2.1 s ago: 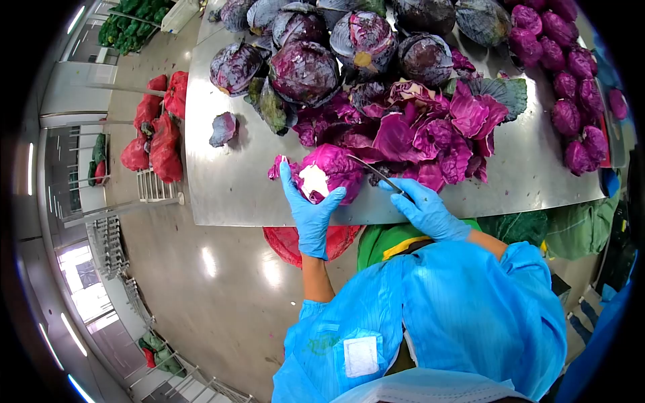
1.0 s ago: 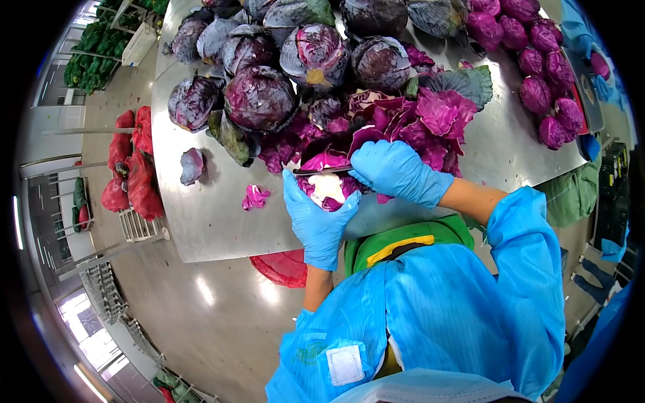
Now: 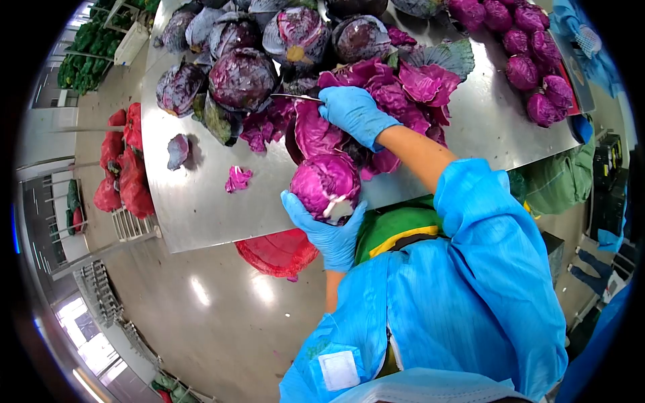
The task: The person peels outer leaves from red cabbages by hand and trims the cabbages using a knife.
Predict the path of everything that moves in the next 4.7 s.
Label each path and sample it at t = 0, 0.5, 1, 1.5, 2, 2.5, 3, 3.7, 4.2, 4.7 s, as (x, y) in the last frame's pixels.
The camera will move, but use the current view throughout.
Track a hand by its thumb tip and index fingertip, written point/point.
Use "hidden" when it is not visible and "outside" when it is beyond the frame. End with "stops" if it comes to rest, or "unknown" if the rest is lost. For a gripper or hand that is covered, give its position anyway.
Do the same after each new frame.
red cabbage with white cut stem: (326, 187) (314, 195) (317, 178) (317, 174) (321, 174) (304, 206) (299, 192) (298, 185) (297, 198) (280, 201)
knife with curved blade: (307, 98) (330, 32) (344, 162) (325, 165) (334, 130) (308, 152) (310, 135) (295, 169) (305, 126) (410, 80)
large cupped purple cabbage leaf: (315, 129) (306, 58) (315, 70) stops
left hand: (362, 203)/(292, 196) (334, 208)/(273, 178) (348, 191)/(275, 170) (344, 186)/(281, 167) (345, 185)/(279, 170) (323, 222)/(269, 205) (309, 201)/(262, 192) (307, 189)/(263, 181) (305, 215)/(260, 196) (288, 209)/(246, 196)
right hand: (321, 111)/(327, 104) (331, 51)/(346, 37) (359, 176)/(361, 170) (346, 174)/(351, 168) (346, 146)/(352, 145) (312, 191)/(322, 171) (333, 145)/(333, 140) (308, 171)/(297, 148) (317, 153)/(320, 141) (387, 95)/(391, 64)

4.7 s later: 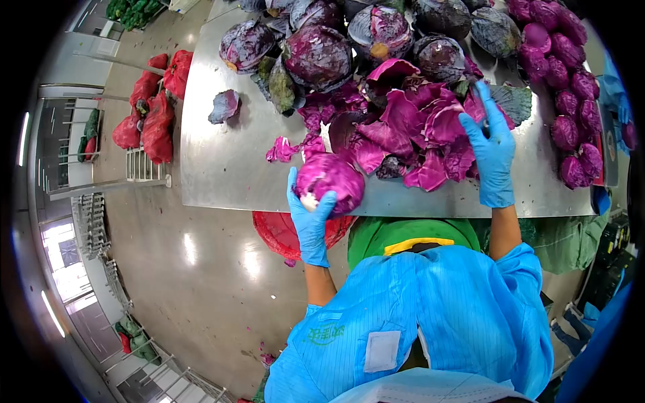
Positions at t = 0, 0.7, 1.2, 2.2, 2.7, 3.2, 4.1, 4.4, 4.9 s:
red cabbage with white cut stem: (329, 184) (351, 176) (339, 182) (348, 173) (348, 172) (350, 164) (348, 172) (344, 172) (342, 171)
knife with curved blade: (482, 113) (339, 179) (384, 108) (355, 126) (370, 164) (372, 146) (353, 144) stops
left hand: (336, 194)/(293, 170) (356, 188)/(321, 144) (345, 206)/(307, 162) (354, 182)/(318, 154) (348, 198)/(317, 169) (325, 155)/(320, 154) (343, 169)/(335, 156) (274, 176)/(244, 170) (344, 184)/(321, 178)
right hand: (459, 119)/(469, 93) (363, 174)/(356, 148) (395, 116)/(395, 110) (360, 147)/(364, 137) (361, 194)/(362, 144) (362, 175)/(368, 132) (355, 185)/(360, 142) stops

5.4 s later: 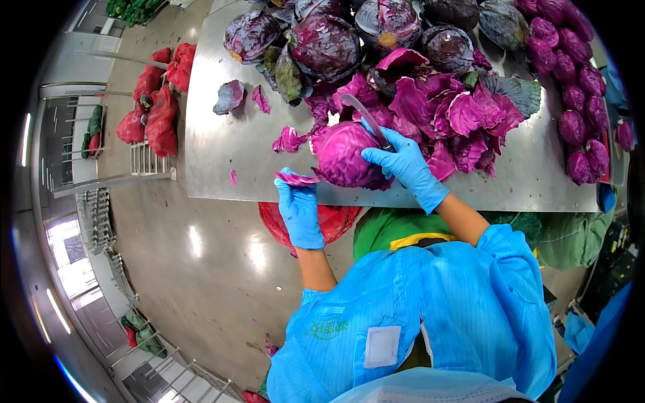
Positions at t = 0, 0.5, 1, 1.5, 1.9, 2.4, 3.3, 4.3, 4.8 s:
red cabbage with white cut stem: (349, 154) (338, 162) (335, 163) (330, 162) (367, 178) (369, 160) (377, 170) (354, 182) (365, 169)
knife with curved blade: (368, 120) (359, 144) (354, 148) (346, 134) hidden hidden (379, 127) (420, 132) (373, 171)
narrow purple leaf strip: (298, 179) (275, 162) stops
wrinkled purple cabbage leaf: hidden hidden hidden hidden (384, 112) (496, 64) stops
left hand: (279, 180)/(287, 166) (360, 175)/(307, 145) (359, 189)/(304, 149) (353, 182)/(308, 149) (372, 202)/(328, 153) (358, 167)/(338, 147) (399, 193)/(350, 147) (340, 187)/(322, 162) (368, 173)/(330, 160)
right hand: (363, 155)/(368, 130) (358, 167)/(358, 129) (354, 182)/(354, 142) (352, 175)/(347, 142) (413, 121)/(418, 123) (383, 184)/(393, 128) (381, 159)/(382, 122) (411, 149)/(419, 108) (389, 187)/(394, 139)

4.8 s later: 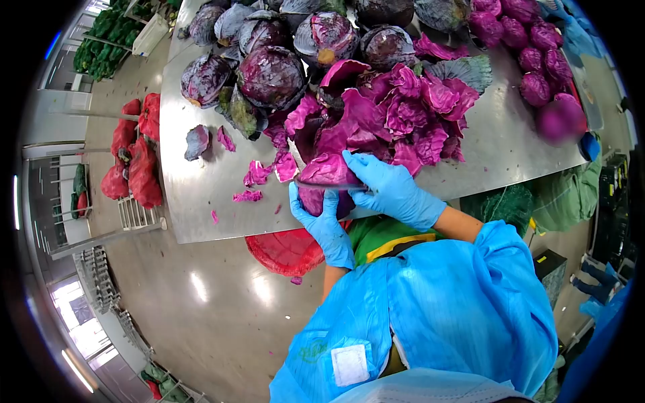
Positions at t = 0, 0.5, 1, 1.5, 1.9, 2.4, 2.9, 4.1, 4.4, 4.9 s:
red cabbage with white cut stem: (328, 185) (329, 187) (343, 183) (342, 186) (332, 202) (337, 181) (340, 186) (321, 218) (316, 214) (330, 206)
knife with curved blade: (335, 186) (408, 114) (323, 174) (331, 192) (360, 125) (342, 155) (326, 181) (327, 117) (357, 148) (324, 182)
left hand: (331, 189)/(295, 185) (331, 197)/(292, 184) (359, 192)/(312, 167) (361, 195)/(313, 171) (342, 222)/(297, 196) (357, 199)/(304, 172) (352, 205)/(306, 168) (325, 229)/(295, 195) (301, 223)/(295, 199) (307, 213)/(318, 183)
right hand: (354, 198)/(347, 151) (406, 129)/(402, 104) (346, 165)/(343, 151) (350, 184)/(337, 154) (371, 145)/(378, 98) (351, 191)/(336, 157) (352, 166)/(350, 159) (337, 143)/(333, 123) (363, 169)/(350, 154) (337, 205)/(330, 169)

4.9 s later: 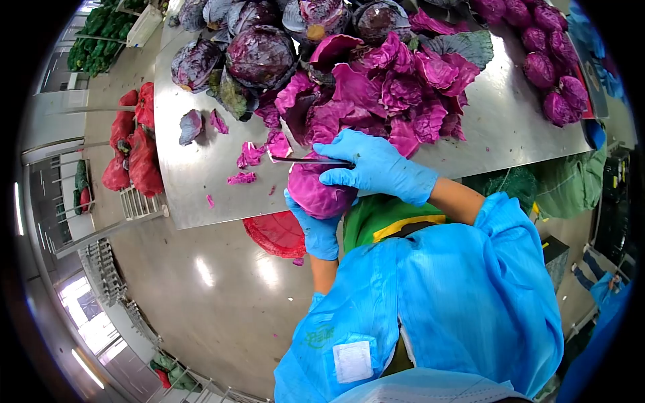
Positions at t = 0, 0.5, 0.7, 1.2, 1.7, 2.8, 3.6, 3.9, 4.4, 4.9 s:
red cabbage with white cut stem: (321, 185) (330, 185) (338, 180) (317, 177) (321, 171) (353, 162) (354, 160) (351, 167) (352, 158) (353, 160)
knife with curved blade: (314, 161) (349, 161) (367, 162) (342, 162) (337, 141) (367, 156) (367, 145) (370, 146) (360, 147) (367, 135)
left hand: (298, 193)/(310, 163) (287, 190)/(314, 161) (354, 177)/(324, 151) (311, 192)/(300, 166) (306, 195)/(290, 179) (378, 181)/(321, 143) (382, 173)/(320, 147) (374, 176)/(315, 155) (377, 170)/(318, 146) (380, 169)/(317, 148)
right hand: (328, 184)/(321, 147) (342, 177)/(341, 159) (348, 184)/(348, 160) (351, 187)/(336, 127) (345, 157)/(339, 137) (383, 171)/(392, 167) (384, 147)/(391, 146) (385, 161)/(393, 160) (381, 161)/(386, 156) (375, 144)/(382, 142)

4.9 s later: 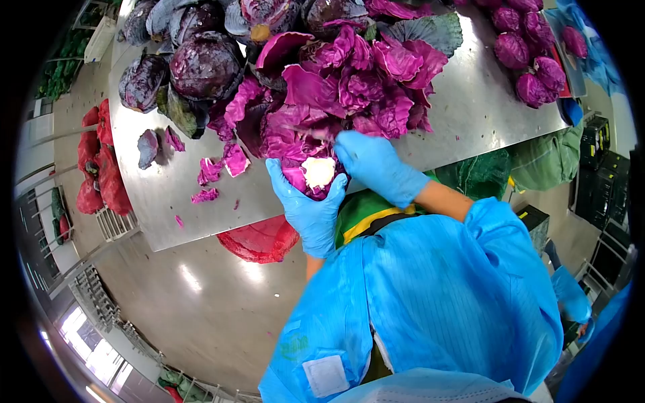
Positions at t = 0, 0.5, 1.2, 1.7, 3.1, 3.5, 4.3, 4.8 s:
red cabbage with white cut stem: (311, 171) (306, 194) (309, 170) (313, 190) (311, 166) (305, 173) (304, 170) (295, 174)
knife with curved blade: (324, 140) (307, 158) (299, 135) (319, 96) (300, 166) (296, 136) (327, 154) (317, 160)
left hand: (342, 178)/(273, 163) (309, 207)/(271, 181) (325, 193)/(271, 148) (330, 225)/(279, 175) (313, 177)/(279, 143) (312, 194)/(271, 162) (318, 185)/(277, 184) (310, 191)/(264, 187)
right hand: (335, 149)/(341, 146) (306, 176)/(315, 163) (315, 170)/(308, 130) (345, 110)/(333, 96) (318, 130)/(310, 120) (318, 182)/(295, 132) (326, 189)/(302, 126) (318, 193)/(292, 132)

